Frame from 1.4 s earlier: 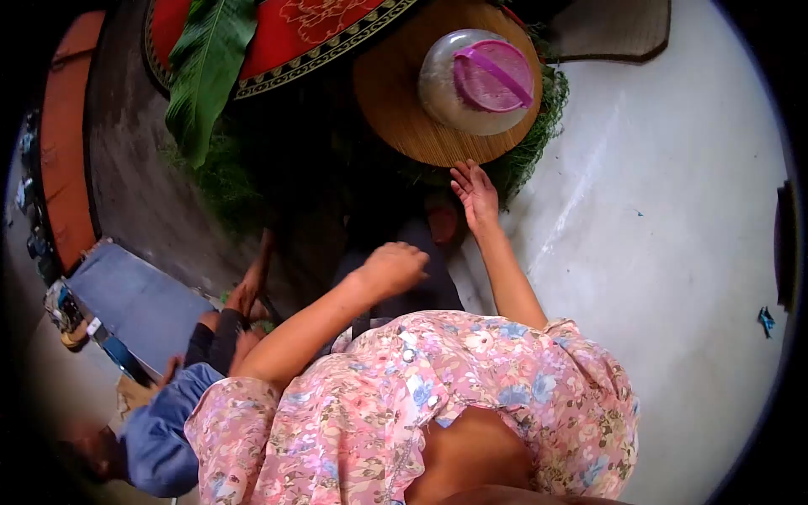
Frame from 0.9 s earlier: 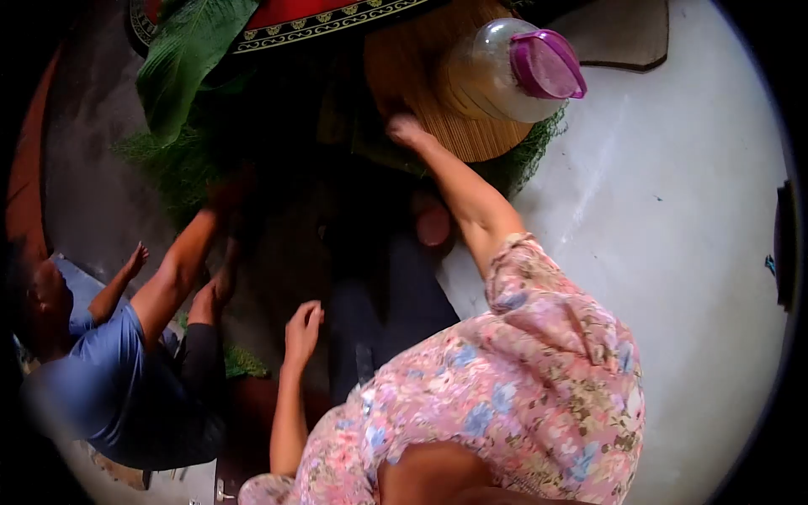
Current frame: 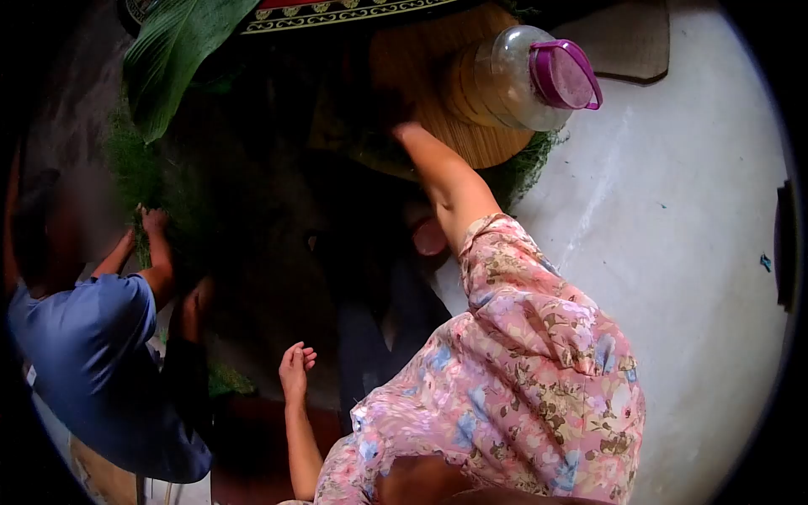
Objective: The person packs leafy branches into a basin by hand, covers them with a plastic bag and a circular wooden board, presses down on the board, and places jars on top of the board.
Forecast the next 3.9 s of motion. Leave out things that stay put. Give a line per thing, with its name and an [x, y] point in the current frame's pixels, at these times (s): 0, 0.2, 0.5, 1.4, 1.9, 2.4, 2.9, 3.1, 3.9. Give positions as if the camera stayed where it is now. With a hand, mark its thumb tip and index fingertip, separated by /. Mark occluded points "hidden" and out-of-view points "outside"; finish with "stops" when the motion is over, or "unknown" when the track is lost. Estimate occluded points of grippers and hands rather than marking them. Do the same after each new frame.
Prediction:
left hand: [297, 348]/[301, 342] [290, 349]/[295, 345] [281, 346]/[287, 341] [152, 434]/[103, 383] [131, 379]/[140, 374] [34, 331]/[36, 323] [56, 252]/[60, 258] [37, 240]/[40, 242] unknown
right hand: [375, 107]/[379, 88] [383, 104]/[386, 88] [387, 115]/[388, 100] [134, 361]/[124, 340] [147, 372]/[152, 330] unknown

